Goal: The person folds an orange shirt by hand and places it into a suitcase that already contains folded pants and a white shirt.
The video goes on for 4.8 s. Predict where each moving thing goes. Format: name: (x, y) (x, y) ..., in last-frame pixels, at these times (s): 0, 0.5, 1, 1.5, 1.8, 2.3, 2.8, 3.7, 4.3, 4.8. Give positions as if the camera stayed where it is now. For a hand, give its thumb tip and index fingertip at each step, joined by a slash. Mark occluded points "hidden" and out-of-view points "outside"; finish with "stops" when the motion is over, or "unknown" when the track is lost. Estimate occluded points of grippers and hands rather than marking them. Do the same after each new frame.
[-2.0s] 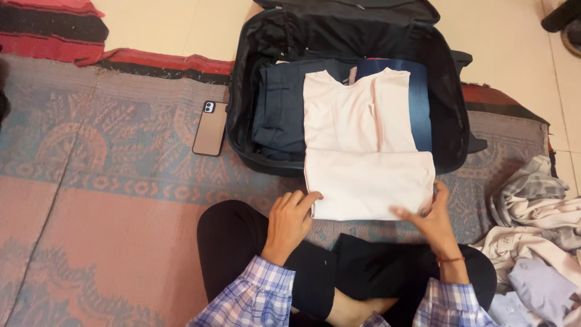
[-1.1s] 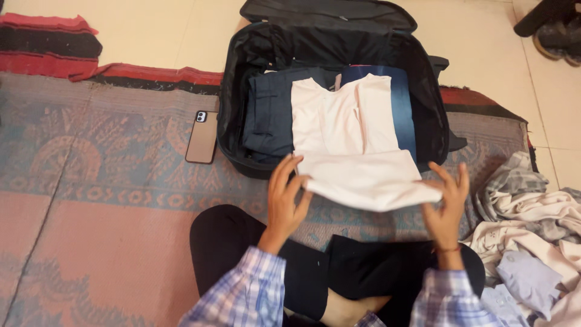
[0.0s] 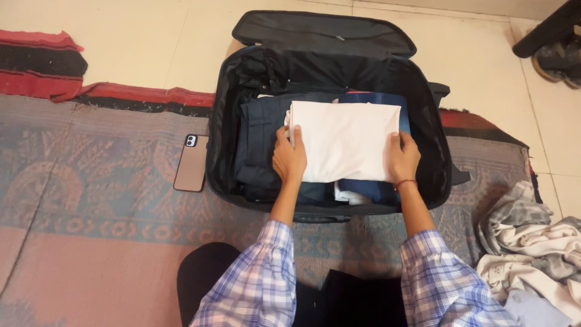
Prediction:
white shirt: (345, 142) (344, 142) (344, 145) (345, 155) (345, 152) (283, 114) (285, 143) (270, 141) (275, 141) (279, 139)
left hand: (296, 129)/(286, 129) (293, 145)/(289, 153) (306, 137)/(288, 141) (304, 136)/(298, 140) (302, 133)/(296, 131) (244, 81)/(263, 97) (266, 142)/(243, 116) (241, 167)/(240, 157) (255, 175)/(248, 142) (257, 186)/(241, 153)
right hand: (393, 131)/(398, 127) (393, 145)/(398, 144) (382, 137)/(393, 139) (387, 135)/(378, 139) (388, 132)/(383, 126) (283, 164)/(269, 157) (323, 134)/(329, 128) (262, 92)/(266, 98) (311, 92)/(313, 90) (305, 91)/(304, 85)

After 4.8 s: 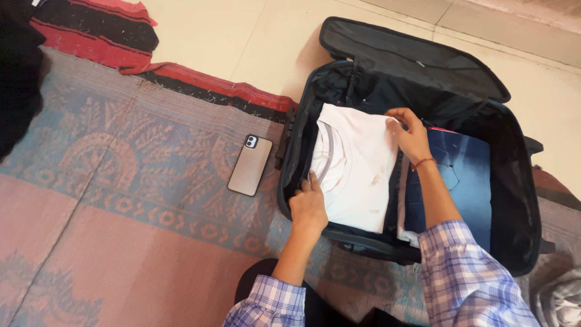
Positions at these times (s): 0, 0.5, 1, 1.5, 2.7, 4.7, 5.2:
white shirt: (356, 167) (351, 166) (351, 168) (344, 159) stops
left hand: (317, 210)/(307, 170) (312, 205)/(316, 161) (322, 192)/(332, 166) (328, 198)/(338, 180) outside/(414, 312) (395, 296)/(392, 274) (390, 300)/(388, 280)
right hand: (392, 121)/(391, 113) (379, 134)/(389, 118) (410, 326)/(421, 317) outside/(376, 317) outside outside outside

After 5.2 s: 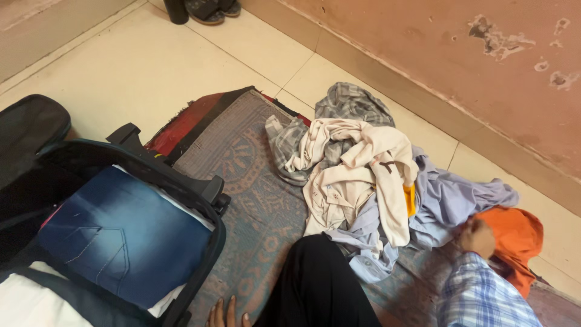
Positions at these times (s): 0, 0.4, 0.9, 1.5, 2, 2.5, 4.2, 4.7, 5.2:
orange sleeveless shirt: (510, 238) (431, 210) (365, 227) (307, 256) outside outside outside outside outside
left hand: (245, 308)/(232, 294) (245, 312)/(230, 295) (248, 315)/(233, 299) outside outside outside outside outside outside
right hand: (467, 211)/(472, 215) (394, 194)/(388, 194) (354, 254)/(376, 235) (282, 285)/(286, 268) outside (136, 241)/(137, 230) (278, 274)/(285, 270) (306, 301)/(297, 279) unknown

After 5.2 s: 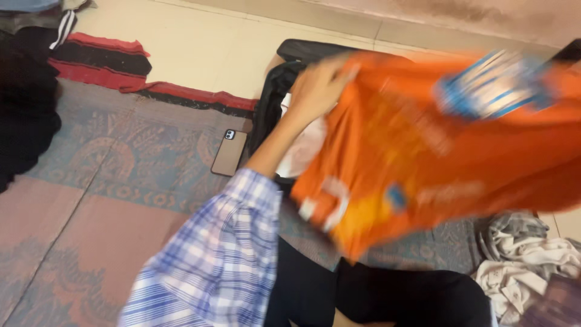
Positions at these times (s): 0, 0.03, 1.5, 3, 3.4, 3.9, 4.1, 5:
orange sleeveless shirt: (436, 141) (445, 113) (355, 202) (325, 153) (331, 158) (316, 155) (318, 155) (340, 154)
left hand: (357, 73)/(356, 62) (367, 48)/(364, 39) (311, 153)/(302, 153) (279, 150)/(267, 131) (271, 150)/(266, 129) (269, 148)/(265, 128) (269, 147)/(267, 131) (286, 178)/(250, 175)

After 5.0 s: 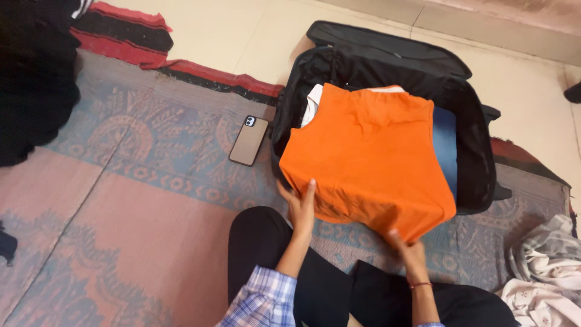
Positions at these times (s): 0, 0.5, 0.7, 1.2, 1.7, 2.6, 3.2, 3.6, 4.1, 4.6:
orange sleeveless shirt: (370, 159) (375, 177) (376, 202) (365, 208) (356, 194) (377, 185) (384, 186) (382, 178) (377, 183) (382, 179)
left hand: (312, 181)/(275, 175) (321, 205)/(311, 196) (311, 221)/(296, 209) (268, 244)/(260, 246) (272, 254)/(262, 251) (344, 288)/(347, 283) (333, 239)/(314, 232) (332, 230)/(316, 222) (326, 242)/(314, 230) (327, 248)/(312, 234)
right hand: (397, 231)/(403, 229) (431, 249)/(425, 243) (468, 284)/(460, 274) (428, 291)/(443, 277) (356, 194)/(366, 181) (362, 169)/(366, 153) (351, 144)/(361, 130) (336, 117)/(340, 118) (366, 115)/(373, 106) (378, 214)/(376, 212)

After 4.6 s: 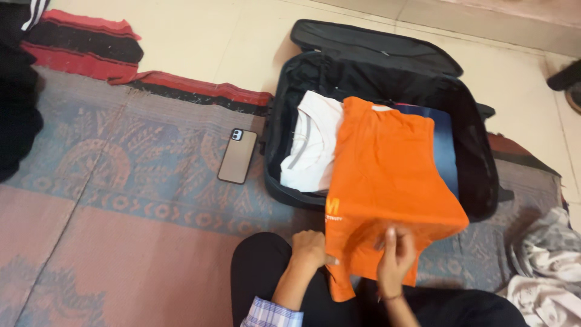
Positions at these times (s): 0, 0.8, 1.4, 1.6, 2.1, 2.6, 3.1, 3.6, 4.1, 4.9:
orange sleeveless shirt: (386, 186) (392, 205) (386, 203) (382, 202) (379, 198) (381, 197) (368, 194) (361, 186) (359, 182) (370, 184)
left hand: (335, 264)/(318, 249) (343, 270)/(348, 262) (342, 312)/(340, 300) (332, 311)/(325, 307) (318, 305)/(294, 311) (334, 173)/(318, 180) (329, 180)/(315, 188) (316, 189)/(307, 184) (320, 183)/(310, 190) (316, 171)/(306, 157)
right hand: (388, 228)/(385, 225) (350, 300)/(344, 279) (350, 298)/(353, 283) (361, 275)/(364, 258) (347, 232)/(341, 222) (340, 230)/(337, 225) (353, 134)/(344, 122) (336, 106)/(341, 97) (335, 98)/(345, 100) (354, 262)/(346, 269)

